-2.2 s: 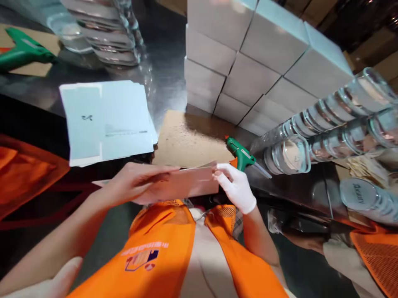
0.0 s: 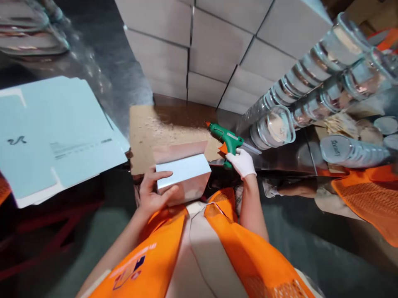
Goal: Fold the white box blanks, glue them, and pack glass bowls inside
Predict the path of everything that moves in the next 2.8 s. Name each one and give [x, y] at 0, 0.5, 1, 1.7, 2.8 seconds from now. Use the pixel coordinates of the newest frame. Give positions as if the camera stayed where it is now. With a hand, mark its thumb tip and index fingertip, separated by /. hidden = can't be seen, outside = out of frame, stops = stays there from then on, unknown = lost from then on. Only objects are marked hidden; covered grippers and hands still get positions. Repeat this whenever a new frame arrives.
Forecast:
white cardboard box: [182, 174] [200, 171] [200, 178] [190, 173] [195, 186]
green hot glue gun: [228, 141] [253, 143] [218, 183] hidden [232, 134]
left hand: [176, 183]/[170, 176] [193, 171]/[187, 163] [198, 173]/[195, 164] [184, 178]/[178, 168] [183, 180]/[177, 171]
right hand: [226, 152]/[231, 153] [236, 166]/[236, 173] [209, 192]/[211, 185] unknown

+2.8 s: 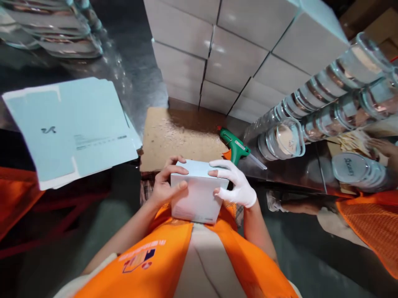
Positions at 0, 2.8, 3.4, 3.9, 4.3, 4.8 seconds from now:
white cardboard box: [198, 190] [195, 158] [194, 157] [196, 170] [201, 178] [194, 171]
green hot glue gun: [234, 145] [234, 145] [239, 149] [277, 156] [222, 181] [241, 164]
left hand: [187, 183]/[183, 174] [177, 185]/[175, 165] [181, 187]/[174, 161] [183, 166]/[177, 158] [200, 172]/[195, 163] [187, 173]/[180, 164]
right hand: [215, 195]/[210, 175] [223, 177]/[214, 152] [233, 161]/[239, 163] [243, 170]/[244, 169] [212, 192]/[215, 190] [226, 173]/[229, 173]

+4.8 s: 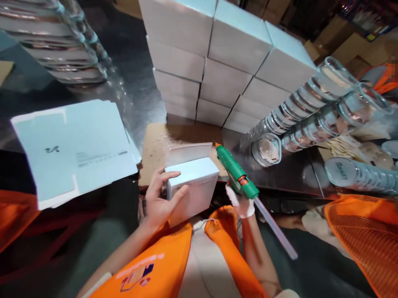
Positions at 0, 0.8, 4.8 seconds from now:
white cardboard box: [191, 182] [200, 197] [314, 42]
white cardboard box: [76, 151] [76, 151] [202, 187]
green hot glue gun: [236, 172] [230, 154] [230, 154]
left hand: [184, 184]/[178, 175] [186, 184]/[175, 169] [187, 212]/[182, 193]
right hand: [223, 182]/[225, 182] [232, 171]/[217, 166] [222, 186]/[228, 168]

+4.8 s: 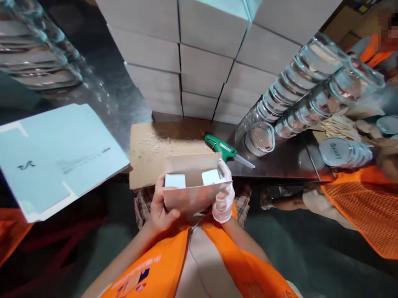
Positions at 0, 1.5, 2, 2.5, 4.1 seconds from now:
white cardboard box: [194, 184] [191, 182] [181, 180] [184, 185] [185, 182]
green hot glue gun: [220, 147] [210, 190] [236, 169] [220, 152] [222, 148]
left hand: [180, 210]/[174, 192] [191, 183]/[187, 174] [174, 186]/[167, 177] [173, 186]/[167, 178] unknown
right hand: [213, 181]/[219, 162] [202, 198]/[206, 195] [223, 178]/[224, 177] [226, 150]/[225, 159] [217, 182]/[214, 182]

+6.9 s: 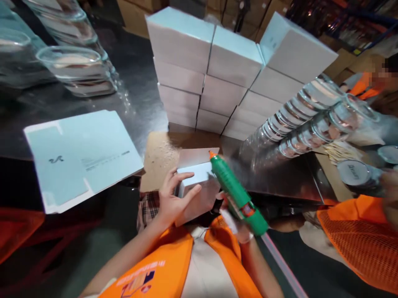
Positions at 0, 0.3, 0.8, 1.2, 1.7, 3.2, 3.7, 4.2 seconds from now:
white cardboard box: [196, 187] [197, 191] [190, 184] [195, 190] [198, 197] [246, 33] stops
white cardboard box: [83, 159] [83, 159] [83, 159] [83, 159] [83, 159] [83, 159] [127, 178] [181, 201]
green hot glue gun: [245, 182] [211, 194] [237, 168] [227, 165] [225, 160] stops
left hand: [196, 184]/[192, 177] [195, 187]/[192, 180] [186, 185]/[180, 178] [186, 189]/[181, 181] [188, 184]/[178, 175] [67, 140]/[14, 157] unknown

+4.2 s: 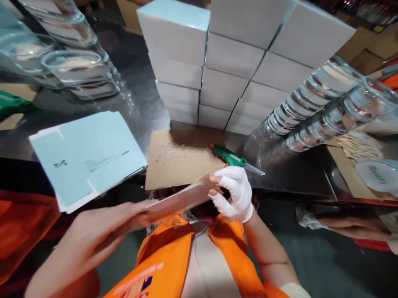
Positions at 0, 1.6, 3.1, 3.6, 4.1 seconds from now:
white cardboard box: [180, 200] [205, 189] [203, 190] [200, 188] [202, 193]
green hot glue gun: [229, 157] [229, 157] [224, 195] [241, 180] [235, 166]
left hand: [138, 221]/[158, 206] [192, 217]/[188, 199] [202, 188]/[198, 179] [197, 190]/[191, 182] [193, 193]/[188, 184]

